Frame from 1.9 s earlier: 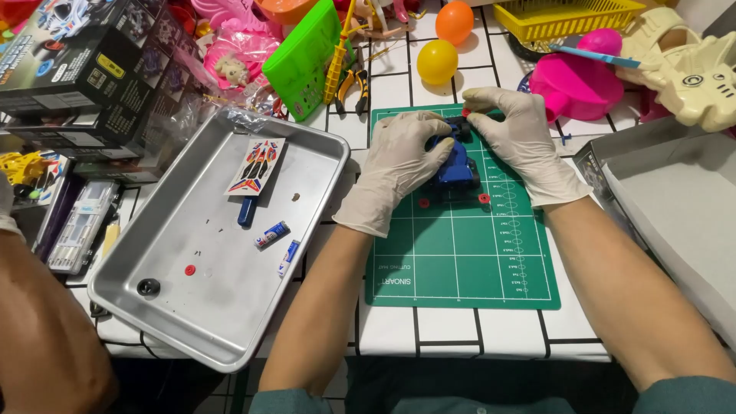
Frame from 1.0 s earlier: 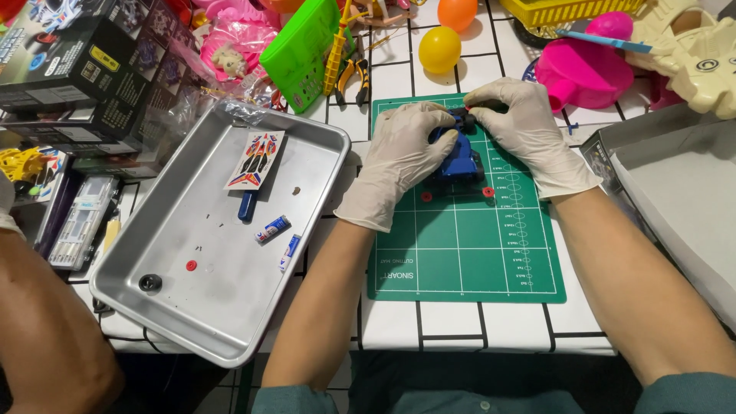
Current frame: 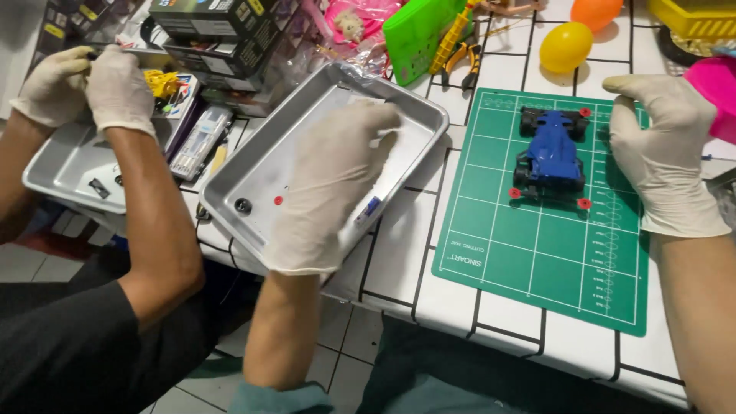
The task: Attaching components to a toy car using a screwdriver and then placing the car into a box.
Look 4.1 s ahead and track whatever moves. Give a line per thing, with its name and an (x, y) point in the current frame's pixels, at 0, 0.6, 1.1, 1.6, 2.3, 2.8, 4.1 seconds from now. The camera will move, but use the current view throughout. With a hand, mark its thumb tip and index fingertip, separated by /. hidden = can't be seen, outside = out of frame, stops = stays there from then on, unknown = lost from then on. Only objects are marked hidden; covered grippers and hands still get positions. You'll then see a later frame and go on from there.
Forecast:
red roller ring: (278, 200) hidden hidden (549, 52) (531, 80) (524, 100) hidden
left hand: (396, 132)/(404, 127) (286, 201)/(283, 196) (286, 195)/(283, 181) (553, 52)/(553, 33) (532, 77)/(528, 67) (508, 75)/(514, 71) (515, 81)/(520, 76)
right hand: (628, 97)/(609, 79) (643, 93)/(625, 78) (649, 93)/(629, 76) (573, 54)/(568, 38) (532, 82)/(531, 62) (525, 104)/(518, 83) (522, 109)/(516, 102)

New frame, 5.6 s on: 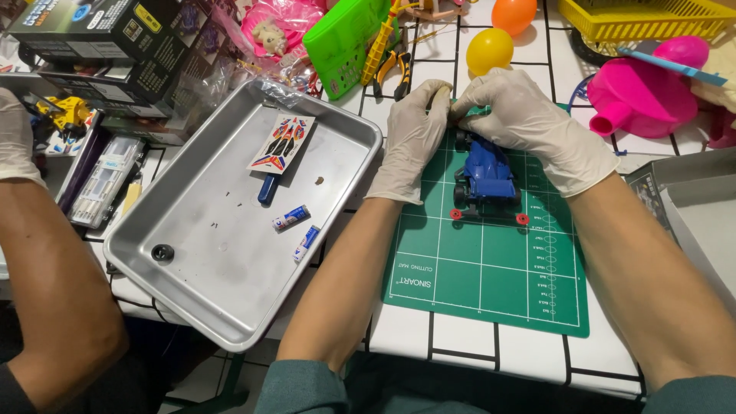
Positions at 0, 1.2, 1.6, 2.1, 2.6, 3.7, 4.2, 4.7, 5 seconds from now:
left hand: (445, 92)/(451, 94) (443, 91)/(448, 97) (442, 90)/(449, 96) (442, 90)/(451, 96) (447, 113)/(453, 96) (448, 121)/(452, 97) (452, 115)/(453, 102) (458, 107)/(451, 99) (457, 107)/(453, 98)

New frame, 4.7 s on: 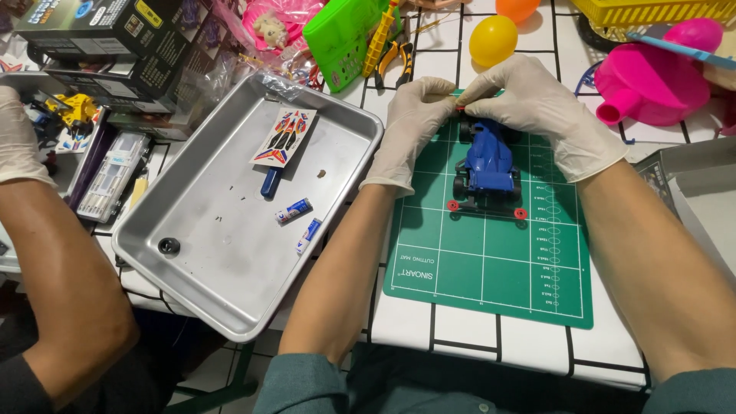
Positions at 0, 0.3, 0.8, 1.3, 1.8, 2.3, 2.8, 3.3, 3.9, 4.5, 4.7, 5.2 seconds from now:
left hand: (461, 100)/(454, 92) (460, 100)/(457, 91) (461, 105)/(455, 90) (459, 107)/(455, 91) (458, 104)/(456, 93) (457, 106)/(458, 96) (459, 106)/(457, 98) (459, 105)/(458, 98) (477, 72)/(475, 60) (232, 181)/(244, 177) (224, 210)/(226, 194) (236, 196)/(238, 198)
right hand: (465, 110)/(459, 103) (467, 105)/(463, 102) (465, 107)/(466, 109) (468, 106)/(465, 108) (473, 103)/(467, 107) (471, 104)/(466, 107) (472, 106)/(465, 108) (471, 104)/(466, 106) (491, 86)/(482, 82) (493, 103)/(482, 80) (482, 114)/(467, 94) (486, 110)/(470, 93)

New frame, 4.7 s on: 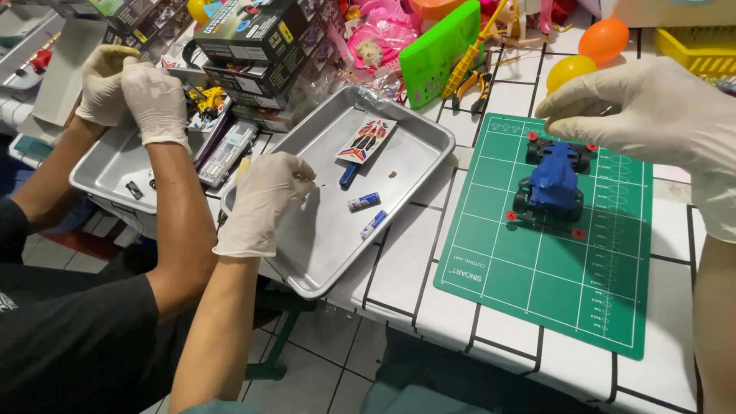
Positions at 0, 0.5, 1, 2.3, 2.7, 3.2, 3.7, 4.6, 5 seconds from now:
blue-handled screwdriver: (348, 175) (348, 175) (343, 176) (608, 87) (609, 49) (588, 46) (583, 51) (581, 49) (588, 45)
tiny screw: (323, 186) hidden hidden hidden hidden (545, 115) (544, 115) (542, 107) (542, 108)
left hand: (308, 191)/(311, 179) (319, 181)/(320, 184) (349, 183)/(354, 179) (587, 90)/(581, 88) (538, 117)/(542, 118) (539, 114)/(542, 117) (539, 115)/(542, 117) (536, 110)/(542, 109) (536, 110)/(544, 111)
right hand: (550, 132)/(539, 115) (555, 128)/(542, 114) (569, 122)/(557, 110) (615, 92)/(603, 67) (585, 76)/outside (565, 67)/(580, 4) (557, 73)/(572, 13) (566, 60)/(579, 10) (569, 52)/(594, 3)

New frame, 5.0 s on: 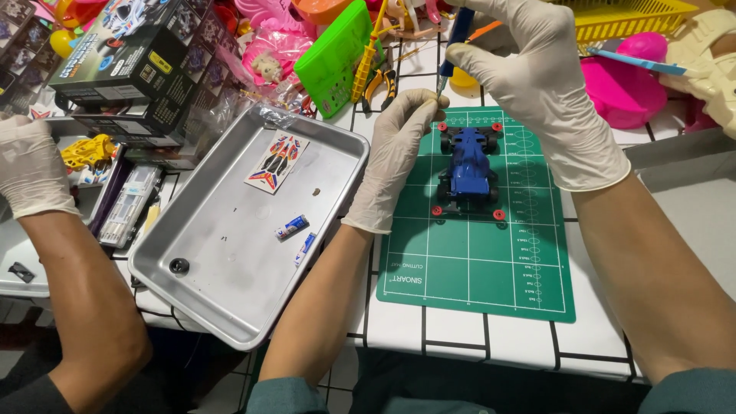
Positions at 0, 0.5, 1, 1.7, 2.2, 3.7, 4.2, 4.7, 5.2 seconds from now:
blue-handled screwdriver: (458, 36) (466, 29) (448, 71) (443, 85) (442, 87) (446, 94) (444, 99) (439, 99) (438, 97)
tiny screw: (438, 100) (440, 98) (443, 115) (442, 126) (441, 127) hidden hidden hidden hidden
left hand: (433, 104)/(440, 103) (427, 99)/(437, 94) (422, 125)/(427, 102) (434, 135)/(441, 116) (434, 136)/(442, 118) (437, 130)/(443, 123) stops
right hand: (444, 45)/outside (452, 37)/outside (441, 82)/(435, 41) (440, 94)/(428, 61) (442, 95)/(425, 65) (449, 94)/(433, 70) (456, 83)/(430, 72) (435, 99)/(425, 80) (436, 96)/(425, 78)

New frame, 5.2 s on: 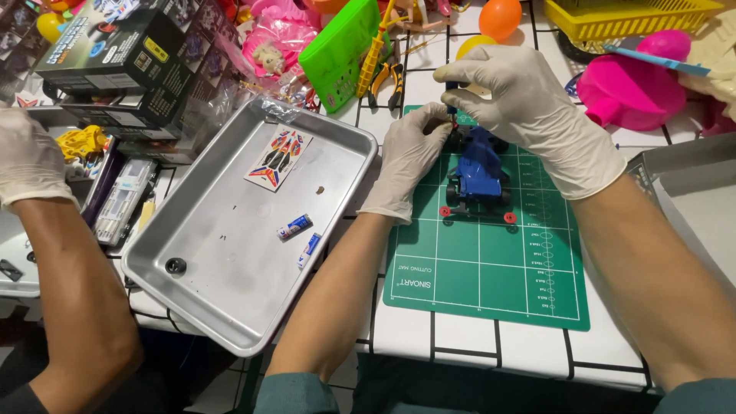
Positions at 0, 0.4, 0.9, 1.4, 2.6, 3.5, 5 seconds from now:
blue-handled screwdriver: (451, 92) (452, 93) (454, 93) (449, 97) (604, 72) (616, 65) (561, 95)
tiny screw: (233, 207) (233, 207) (233, 207) (233, 207) hidden hidden (497, 117)
left hand: (447, 124)/(450, 118) (448, 125)/(449, 120) (448, 125)/(450, 123) (447, 126)/(450, 122) (248, 160)/(250, 159) (514, 120)/(511, 104) (488, 124)/(486, 104)
right hand: (449, 91)/(439, 72) (453, 92)/(435, 72) (450, 98)/(437, 72) (441, 110)/(433, 82) (583, 65)/(601, 59) (572, 80)/(613, 53) (523, 108)/(557, 85)

